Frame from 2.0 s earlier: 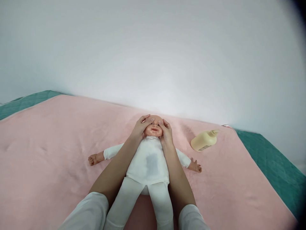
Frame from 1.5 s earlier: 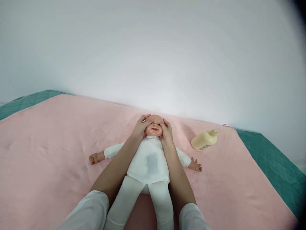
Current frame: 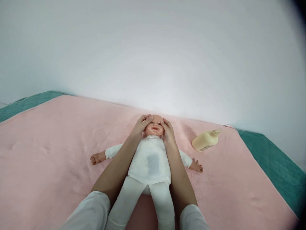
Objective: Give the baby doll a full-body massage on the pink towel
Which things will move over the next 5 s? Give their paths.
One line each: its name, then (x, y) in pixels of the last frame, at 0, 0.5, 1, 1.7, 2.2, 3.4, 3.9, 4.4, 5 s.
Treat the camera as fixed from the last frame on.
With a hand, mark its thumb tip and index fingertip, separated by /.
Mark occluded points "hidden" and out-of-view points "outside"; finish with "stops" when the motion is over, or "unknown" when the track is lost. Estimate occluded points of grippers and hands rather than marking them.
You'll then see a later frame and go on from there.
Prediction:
left hand: (153, 117)/(151, 116) (155, 118)/(152, 116) (154, 119)/(152, 116) (152, 119)/(151, 116) (150, 119)/(151, 115) (150, 114)/(154, 117) (153, 128)/(147, 116) (155, 133)/(150, 117) (156, 133)/(149, 117)

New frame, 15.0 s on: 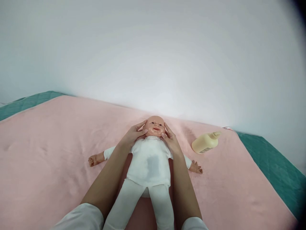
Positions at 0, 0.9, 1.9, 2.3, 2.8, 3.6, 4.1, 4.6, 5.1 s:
left hand: (149, 130)/(146, 121) (157, 135)/(149, 119) (152, 131)/(146, 120) (152, 128)/(146, 120) (157, 135)/(150, 119) (155, 134)/(148, 119) (152, 132)/(146, 119) (151, 131)/(147, 119) (150, 131)/(146, 119)
right hand: (162, 132)/(164, 123) (155, 135)/(164, 122) (162, 133)/(164, 123) (161, 133)/(164, 123) (156, 134)/(164, 121) (158, 134)/(163, 122) (161, 133)/(164, 123) stops

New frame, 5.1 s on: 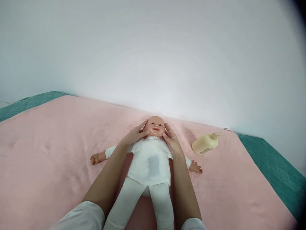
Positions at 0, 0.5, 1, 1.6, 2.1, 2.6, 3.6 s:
left hand: (151, 131)/(147, 120) (151, 131)/(147, 120) (150, 127)/(146, 115) (133, 134)/(135, 136) (108, 161)/(112, 166) (104, 167)/(104, 164) (94, 170)/(95, 163)

